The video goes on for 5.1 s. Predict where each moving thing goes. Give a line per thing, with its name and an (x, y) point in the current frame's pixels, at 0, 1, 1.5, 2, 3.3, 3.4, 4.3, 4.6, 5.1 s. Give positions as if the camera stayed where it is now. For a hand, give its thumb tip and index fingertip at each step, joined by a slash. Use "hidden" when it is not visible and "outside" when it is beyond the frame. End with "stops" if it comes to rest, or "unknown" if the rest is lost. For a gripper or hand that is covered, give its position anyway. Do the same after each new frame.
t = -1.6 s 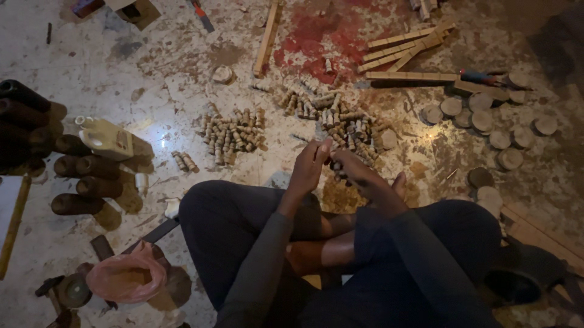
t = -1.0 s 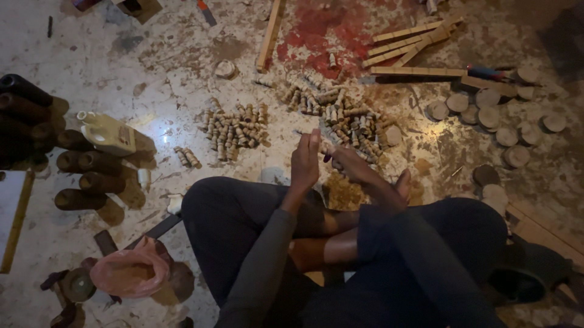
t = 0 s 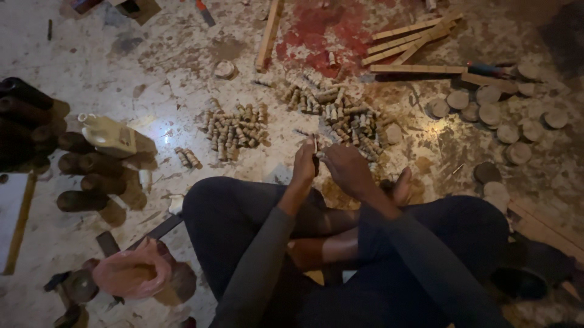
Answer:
small turned wooden spindle: (320, 154) (322, 152) (317, 153) (316, 150) (327, 149) (329, 149) (331, 145) (333, 145) (345, 144)
small piece of brown sandpaper: (316, 144) (309, 139) (306, 137) (306, 139) hidden hidden hidden hidden (318, 140)
left hand: (310, 135)/(324, 138) (312, 136)/(316, 134) (303, 138)/(308, 136) (301, 132)/(309, 129) (321, 140)/(321, 136) (323, 143)/(322, 136) (324, 143)/(326, 141) (329, 144)/(329, 142) (318, 143)/(315, 132)
right hand: (326, 163)/(329, 160) (326, 152)/(324, 163) (321, 155)/(325, 159) (323, 156)/(326, 149) (327, 150)/(326, 158) (332, 148)/(328, 160) (331, 143)/(342, 155) (339, 143)/(340, 157) (341, 141)/(349, 144)

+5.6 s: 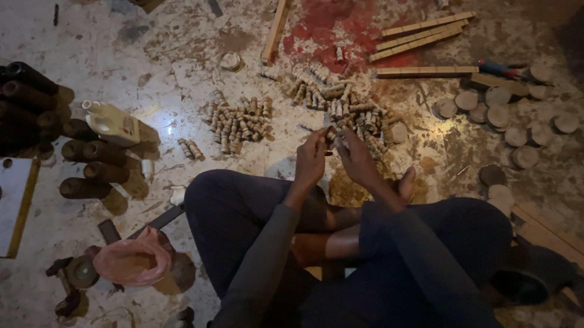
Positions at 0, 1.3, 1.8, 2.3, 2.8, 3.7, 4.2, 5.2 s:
small piece of brown sandpaper: (329, 136) (331, 147) hidden hidden hidden (327, 142) (329, 138) (327, 133)
left hand: (324, 136)/(328, 127) (328, 142)/(336, 136) (326, 145)/(332, 126) (324, 152)/(334, 129) (327, 152)/(333, 134) (322, 146)/(331, 134) (323, 140)/(331, 126) (321, 135)/(325, 122)
right hand: (337, 141)/(336, 136) (341, 151)/(345, 149) (347, 135)/(345, 149) (344, 140)/(342, 139) (340, 151)/(342, 145) (336, 146)/(343, 144) (338, 133)/(334, 143) (340, 138)/(343, 137)

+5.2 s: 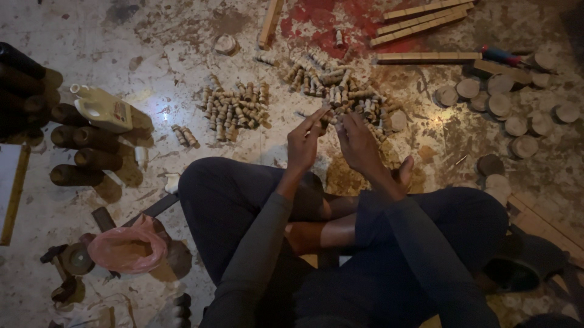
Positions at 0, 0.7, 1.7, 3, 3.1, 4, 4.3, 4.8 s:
small turned wooden spindle: (335, 122) (332, 131) (329, 133) (322, 134) (322, 131) (324, 133) (323, 130) (322, 138)
small piece of brown sandpaper: (325, 120) hidden hidden (317, 124) (316, 121) (313, 120) (312, 119) hidden
left hand: (318, 123)/(323, 109) (323, 119)/(330, 120) (319, 124)/(322, 133) (313, 113)/(323, 124) (308, 113)/(319, 122) (312, 120)/(317, 123) (306, 117)/(312, 113) (311, 118)/(315, 116)
right hand: (338, 126)/(341, 125) (334, 130)/(334, 144) (334, 135)/(333, 131) (325, 143)/(330, 136) (327, 141)/(329, 129) (327, 135)/(324, 135) (328, 133)/(324, 132) (325, 142)/(329, 137)

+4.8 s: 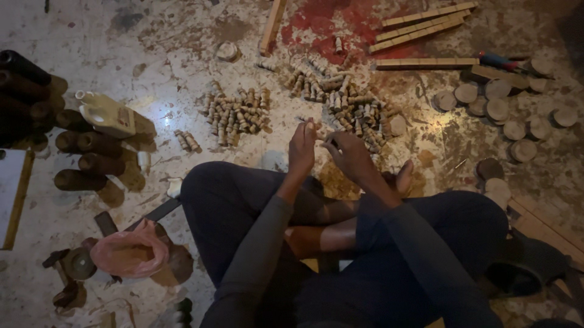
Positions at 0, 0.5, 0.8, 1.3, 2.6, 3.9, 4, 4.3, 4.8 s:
small turned wooden spindle: (322, 142) (325, 135) (324, 141) (321, 132) (323, 131) (317, 140) (318, 140) (324, 136) (337, 132)
left hand: (311, 123)/(315, 121) (312, 123)/(316, 119) (313, 123)/(318, 124) (301, 118)/(319, 128) (316, 117)/(323, 132) (310, 119)/(317, 133) (308, 120)/(320, 129) (309, 118)/(323, 128) (332, 131)/(329, 128)
right hand: (325, 147)/(329, 141) (328, 134)/(327, 141) (328, 139)/(324, 151) (329, 137)/(329, 129) (329, 141)/(327, 132) (323, 146)/(321, 135) (324, 143)/(321, 133) (329, 135)/(327, 133) (340, 130)/(335, 130)

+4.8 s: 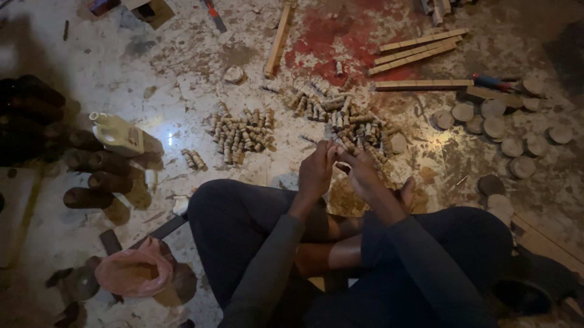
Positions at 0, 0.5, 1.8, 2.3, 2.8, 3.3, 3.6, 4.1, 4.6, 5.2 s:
left hand: (334, 149)/(331, 146) (322, 142)/(320, 136) (323, 142)/(326, 151) (319, 139)/(331, 138) (325, 143)/(330, 137) (323, 141)/(329, 143) (321, 140)/(328, 141) (319, 139)/(327, 142) (319, 137)/(329, 141) (319, 140)/(323, 144)
right hand: (342, 148)/(337, 148) (332, 155)/(331, 150) (329, 155)/(329, 148) (338, 151)/(334, 157) (333, 156)/(330, 161) (340, 152)/(332, 155) (333, 158)/(338, 161) (331, 153)/(329, 162) (332, 151)/(331, 160) (331, 157)/(334, 158)

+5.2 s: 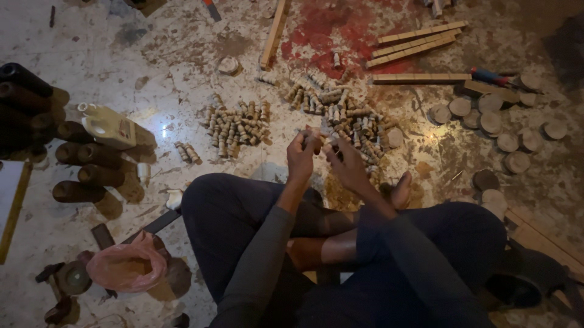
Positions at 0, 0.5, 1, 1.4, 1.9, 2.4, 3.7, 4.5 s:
small turned wooden spindle: (326, 141) (327, 142) (328, 139) (327, 142) (324, 148) (318, 146) (332, 142) (345, 141)
small piece of brown sandpaper: (315, 137) (316, 137) (317, 137) (317, 138) (314, 141) (308, 145) hidden (325, 145)
left hand: (315, 133)/(319, 138) (315, 133)/(321, 138) (316, 134)/(323, 135) (318, 135)/(322, 136) (307, 130)/(316, 144) (299, 124)/(309, 140) (322, 137)/(321, 137) (325, 141)/(325, 136)
right hand: (328, 151)/(330, 152) (328, 143)/(323, 153) (331, 143)/(323, 153) (329, 146)/(325, 147) (327, 156)/(330, 150) (324, 154)/(320, 156) (338, 147)/(341, 145) (343, 140)/(351, 131)

